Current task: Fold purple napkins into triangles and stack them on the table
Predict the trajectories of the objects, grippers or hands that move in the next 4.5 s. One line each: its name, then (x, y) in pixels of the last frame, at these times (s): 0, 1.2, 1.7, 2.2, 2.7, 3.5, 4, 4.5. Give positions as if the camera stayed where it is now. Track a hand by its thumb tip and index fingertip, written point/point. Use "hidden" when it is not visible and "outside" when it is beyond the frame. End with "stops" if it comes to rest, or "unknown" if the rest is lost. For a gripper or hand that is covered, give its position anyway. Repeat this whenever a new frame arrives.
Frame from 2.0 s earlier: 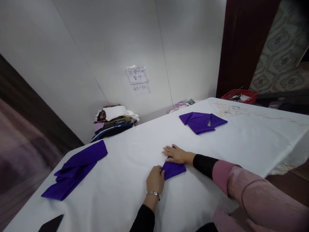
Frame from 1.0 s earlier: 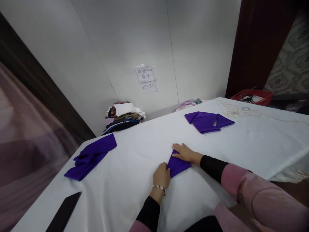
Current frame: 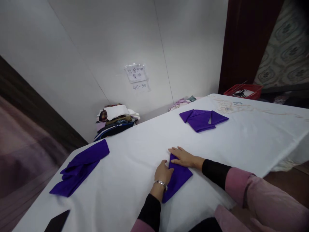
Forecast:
left hand: (171, 169)/(167, 161) (171, 177)/(167, 165) (175, 171)/(173, 171) (171, 164)/(170, 169) (172, 165)/(171, 169) (173, 165)/(171, 169) (173, 165)/(172, 169) (171, 163)/(171, 166)
right hand: (172, 162)/(168, 151) (176, 167)/(172, 150) (179, 165)/(172, 152) (179, 158)/(174, 149) (195, 132)/(193, 126) (197, 131)/(193, 128) (198, 133)/(194, 126) (182, 165)/(176, 156)

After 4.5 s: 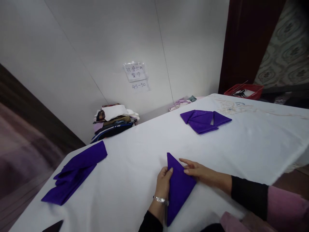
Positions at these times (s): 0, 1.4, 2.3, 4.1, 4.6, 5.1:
purple cloth napkin: (180, 185) (186, 178) (205, 154) (202, 109) (204, 109) hidden
left hand: (174, 168)/(173, 171) (169, 163)/(168, 165) (185, 145)/(183, 148) (199, 152)/(202, 148) stops
right hand: (186, 171)/(178, 160) (188, 182)/(184, 170) (209, 156)/(202, 144) (205, 107)/(206, 102) (210, 109)/(209, 106) unknown

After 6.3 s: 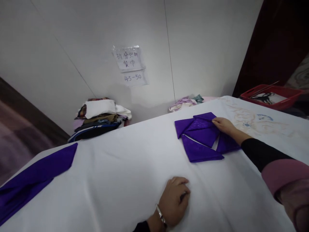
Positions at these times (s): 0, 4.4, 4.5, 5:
purple cloth napkin: (207, 118) (204, 139) stops
left hand: (186, 196)/(192, 196) outside outside outside
right hand: (212, 121)/(210, 122) outside outside outside/(147, 202)

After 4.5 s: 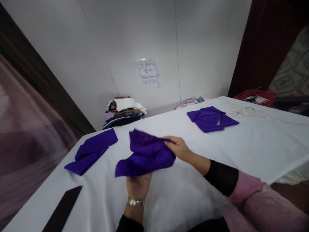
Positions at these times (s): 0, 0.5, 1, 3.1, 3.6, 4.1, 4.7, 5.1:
purple cloth napkin: (146, 155) (156, 165) (155, 164) (168, 167) (167, 163) (167, 165) (169, 164) (160, 152)
left hand: (138, 165)/(150, 157) (111, 166)/(119, 161) (139, 171)/(135, 167) (177, 190)/(173, 178) (171, 179)/(170, 180) (165, 172)/(163, 176) (130, 164)/(133, 162) (120, 130)/(118, 127)
right hand: (164, 148)/(159, 148) (183, 156)/(180, 149) (181, 145)/(178, 139) (188, 148)/(188, 150) unknown

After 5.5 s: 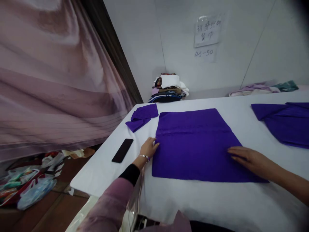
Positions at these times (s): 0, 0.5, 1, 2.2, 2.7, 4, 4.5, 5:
purple cloth napkin: (196, 143) (194, 142) (217, 158) (203, 145) (208, 149) (219, 168) (219, 170) (213, 152)
left hand: (158, 143)/(157, 139) (160, 157)/(161, 155) (173, 146)/(173, 143) (161, 165)/(162, 165) (172, 168)/(173, 157) (144, 162)/(149, 160) (149, 173)/(151, 171) (172, 127)/(170, 131)
right hand: (232, 158)/(225, 153) (245, 169)/(233, 167) (256, 158)/(250, 151) (241, 144)/(236, 138) (208, 196)/(199, 171) (268, 212)/(253, 202) (304, 196)/(288, 182) unknown

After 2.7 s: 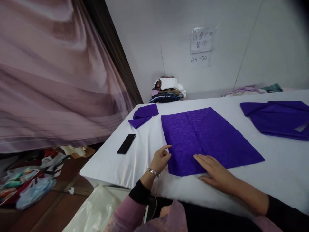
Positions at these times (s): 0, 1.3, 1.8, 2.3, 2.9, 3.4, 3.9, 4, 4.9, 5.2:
purple cloth napkin: (200, 139) (209, 152) (208, 152) (206, 144) (204, 146) (201, 136) (202, 134) (200, 134) (205, 135) (207, 137)
left hand: (171, 154)/(171, 147) (146, 153)/(150, 151) (151, 158)/(153, 157) (170, 123)/(169, 127) (171, 126)/(168, 123) (166, 124)/(165, 126) (192, 148)/(188, 138) (191, 149)/(185, 138) (193, 150)/(187, 139) (184, 150)/(177, 139)
right hand: (201, 176)/(193, 157) (244, 179)/(235, 176) (269, 165)/(260, 158) unknown

